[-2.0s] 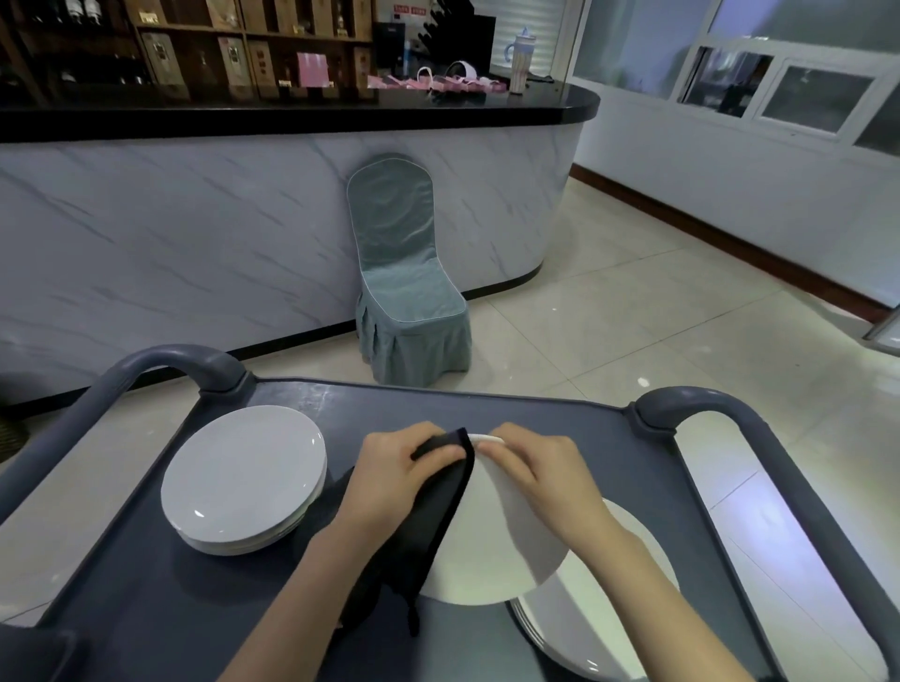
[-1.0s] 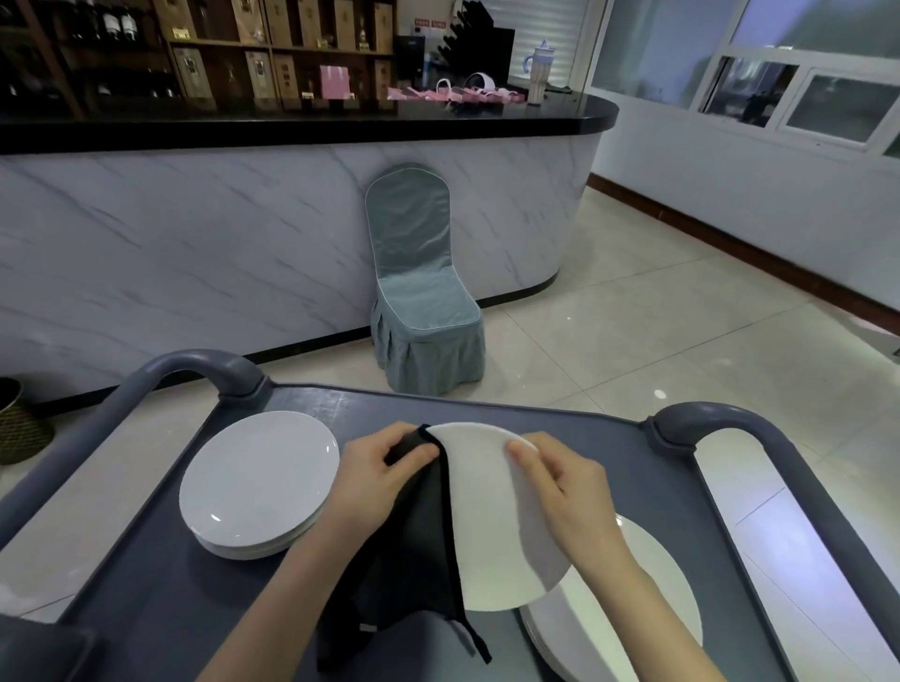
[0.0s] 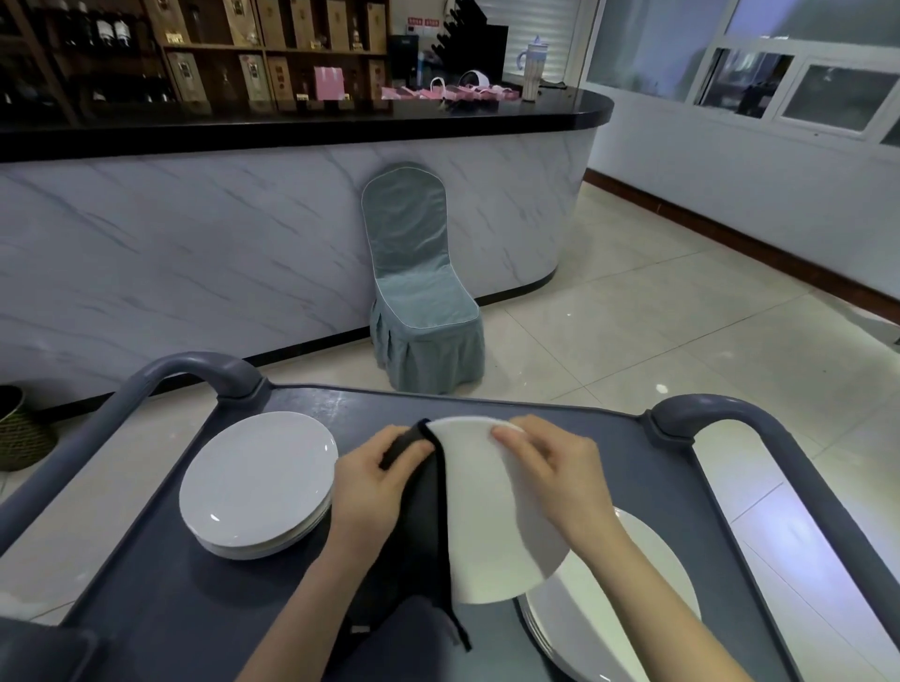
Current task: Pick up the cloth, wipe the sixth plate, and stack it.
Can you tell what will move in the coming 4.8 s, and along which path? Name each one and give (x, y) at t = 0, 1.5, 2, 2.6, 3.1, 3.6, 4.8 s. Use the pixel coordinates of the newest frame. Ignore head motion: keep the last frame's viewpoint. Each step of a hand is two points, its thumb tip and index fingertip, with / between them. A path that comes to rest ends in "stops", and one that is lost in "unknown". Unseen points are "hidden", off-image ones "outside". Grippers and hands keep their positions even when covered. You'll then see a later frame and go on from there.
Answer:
white round plate: (475, 509) (477, 489) (477, 514) (436, 432) (443, 446) (458, 446) (477, 449)
dark gray and purple cloth: (405, 541) (400, 530) (394, 538) (385, 539) (365, 529) (394, 480) (386, 538)
left hand: (422, 440)/(428, 442) (408, 425)/(417, 438) (445, 437)/(449, 443) (353, 430)/(371, 449) (365, 409)/(393, 422) (480, 470)/(482, 405) (437, 441)/(436, 385)
right hand: (501, 426)/(501, 450) (516, 414)/(536, 455) (466, 435)/(490, 459) (503, 451)/(506, 428) (482, 505)/(451, 480) (491, 430)/(476, 406) (520, 432)/(504, 409)

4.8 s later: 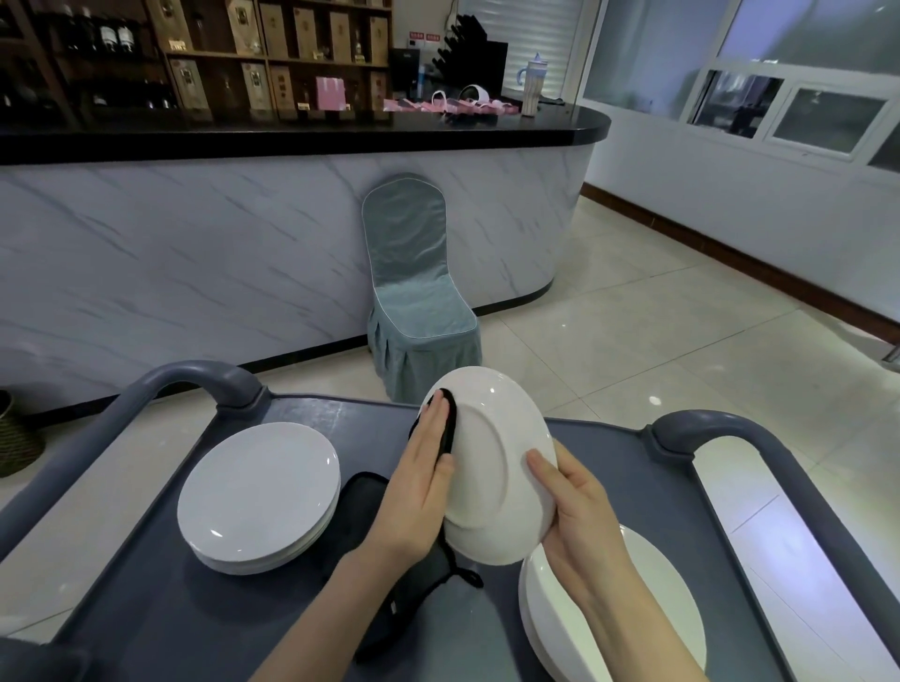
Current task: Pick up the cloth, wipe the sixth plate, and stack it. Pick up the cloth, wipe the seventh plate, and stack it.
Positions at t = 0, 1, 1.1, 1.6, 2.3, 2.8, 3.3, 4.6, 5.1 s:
white round plate: (487, 465) (492, 439) (482, 454) (478, 455) (490, 479) (486, 481) (438, 483) (268, 492) (268, 491)
dark gray and purple cloth: (394, 555) (411, 523) (408, 524) (411, 525) (405, 533) (404, 539) (405, 574) stops
left hand: (444, 456)/(443, 400) (512, 514)/(525, 456) (501, 479)/(513, 424) (499, 492)/(513, 435) (486, 487)/(491, 430) (489, 490)/(491, 434) (391, 442)/(394, 429) (192, 515)/(190, 476) (189, 513)/(186, 483)
right hand: (529, 449)/(513, 425) (540, 427)/(523, 413) (524, 440)/(505, 422) (524, 446)/(503, 430) (532, 455)/(511, 439) (525, 458)/(505, 442) (446, 490)/(424, 464) (330, 506)/(330, 475) (329, 493)/(334, 468)

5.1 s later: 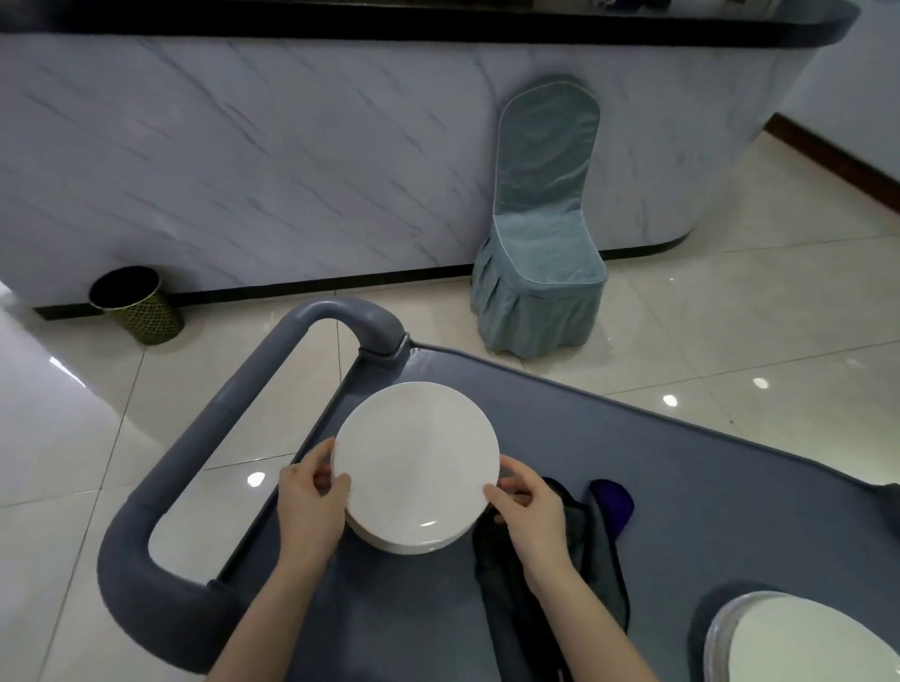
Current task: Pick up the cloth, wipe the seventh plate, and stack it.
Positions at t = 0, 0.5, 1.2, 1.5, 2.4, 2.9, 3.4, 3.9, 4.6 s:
white round plate: (813, 651) (813, 651) outside outside (691, 606) (673, 620) (662, 590) (694, 556) (675, 538)
dark gray and purple cloth: (555, 584) (555, 584) (555, 584) (555, 584) (555, 584) (547, 599) (638, 602) (685, 601) (666, 588)
left hand: (342, 476)/(338, 442) (555, 547)/(574, 539) outside/(752, 639) outside/(750, 638) (569, 565)/(583, 537) (524, 533)/(528, 474) (718, 549)/(743, 502) outside/(765, 629) (767, 675)/(847, 630)
right hand: (487, 489)/(493, 459) (661, 573)/(668, 551) outside outside (829, 680)/(843, 625) (787, 665)/(801, 612) (784, 627)/(794, 580) (844, 609)/(863, 560) (837, 579)/(854, 535)

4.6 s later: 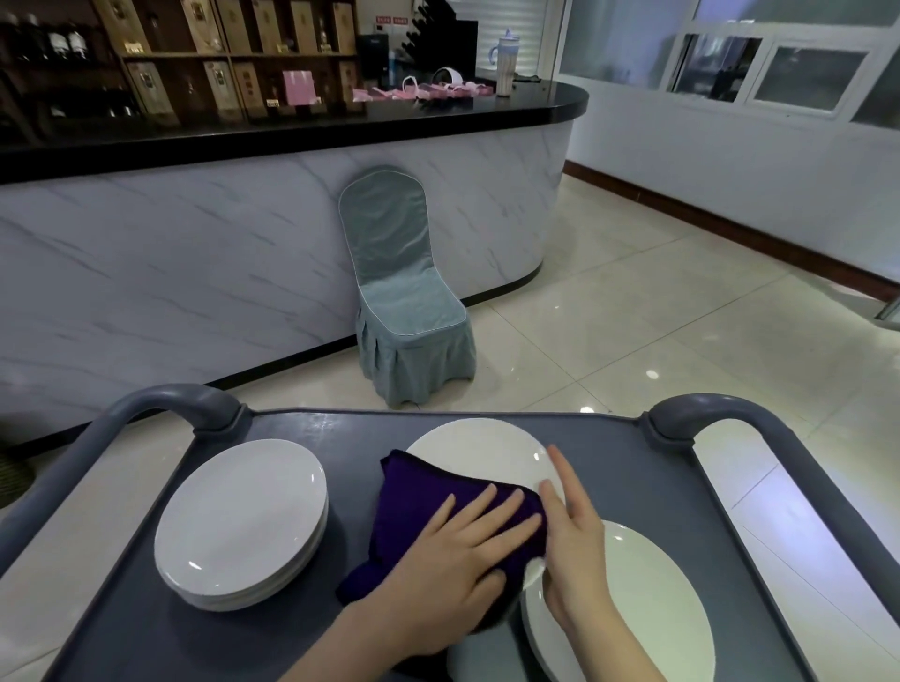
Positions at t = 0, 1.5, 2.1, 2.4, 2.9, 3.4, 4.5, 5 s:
white round plate: (481, 503) (487, 513) (469, 541) (481, 560) (482, 544) (486, 529) (488, 509) (481, 534)
dark gray and purple cloth: (433, 534) (422, 530) (411, 536) (396, 573) (383, 583) (383, 587) (400, 582) (402, 574)
left hand: (494, 568)/(536, 511) (478, 492)/(477, 437) (473, 465)/(468, 406) (474, 465)/(456, 463) (423, 456)/(415, 474) (412, 462)/(412, 486) (418, 455)/(418, 476) (451, 460)/(442, 473)
right hand: (543, 481)/(546, 446) (555, 480)/(554, 451) (522, 495)/(518, 454) (506, 481)/(481, 446) (529, 468)/(514, 436) (542, 462)/(527, 428) (533, 438)/(521, 436) (504, 457)/(492, 463)

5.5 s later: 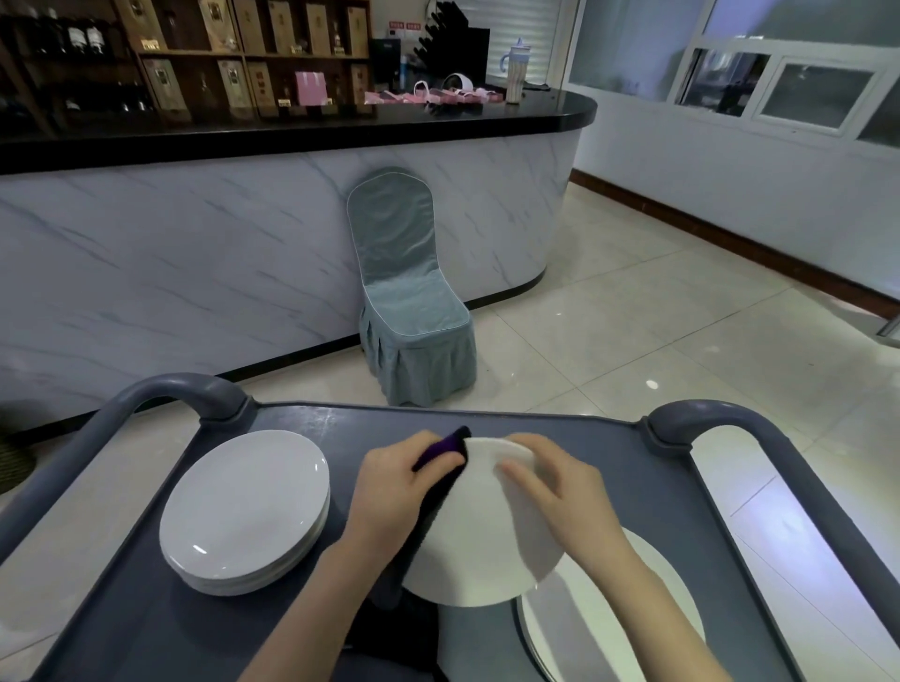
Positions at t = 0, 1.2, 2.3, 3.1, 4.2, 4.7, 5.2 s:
white round plate: (478, 522) (469, 486) (479, 466) (480, 493) (481, 522) (464, 490) (461, 464)
dark gray and purple cloth: (402, 562) (396, 564) (413, 559) (399, 567) (389, 562) (381, 575) (413, 566)
left hand: (457, 451)/(444, 467) (403, 442)/(406, 458) (399, 454)/(412, 453) (402, 458)/(417, 468) (432, 447)/(424, 464) (384, 443)/(397, 458) (379, 464)/(396, 468)
right hand: (504, 463)/(499, 450) (533, 450)/(541, 430) (548, 451)/(533, 447) (536, 439)/(530, 456) (478, 448)/(502, 473) (502, 439)/(505, 429) (528, 443)/(515, 443)

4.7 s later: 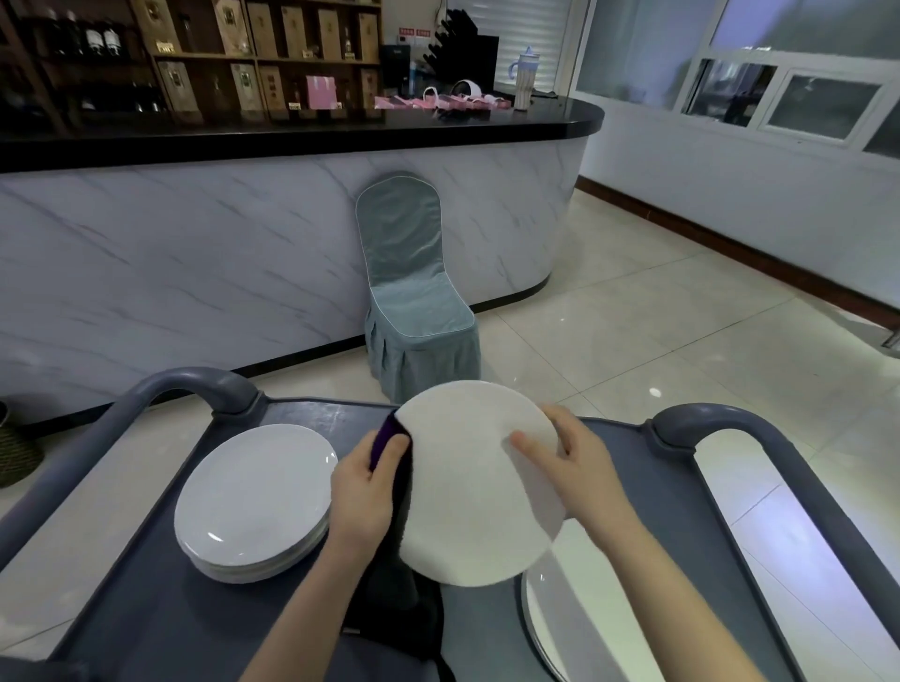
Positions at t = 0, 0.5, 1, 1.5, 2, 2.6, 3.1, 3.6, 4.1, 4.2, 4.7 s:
white round plate: (474, 482) (471, 458) (481, 503) (446, 437) (469, 448) (492, 433) (489, 477) (500, 454) (498, 442) (494, 444) (501, 475)
dark gray and purple cloth: (392, 562) (422, 555) (386, 560) (393, 549) (402, 532) (428, 468) (431, 488) (405, 535) (412, 527) (415, 521) (433, 535)
left hand: (397, 436)/(409, 450) (391, 456)/(407, 460) (416, 434)/(421, 453) (369, 433)/(388, 450) (394, 383)/(424, 399) (492, 434)/(478, 373) (478, 412)/(491, 364) (480, 537)/(485, 466) (477, 530)/(489, 458) (500, 519)/(510, 455) (452, 443)/(450, 396)
right hand: (512, 434)/(514, 424) (537, 439)/(523, 438) (517, 426)/(522, 452) (487, 521)/(517, 433) (477, 501)/(456, 465) (526, 397)/(500, 424) (516, 424)/(514, 481) (564, 411)/(548, 444) (570, 408)/(542, 419) (560, 417)/(529, 422) (563, 426)/(528, 443)

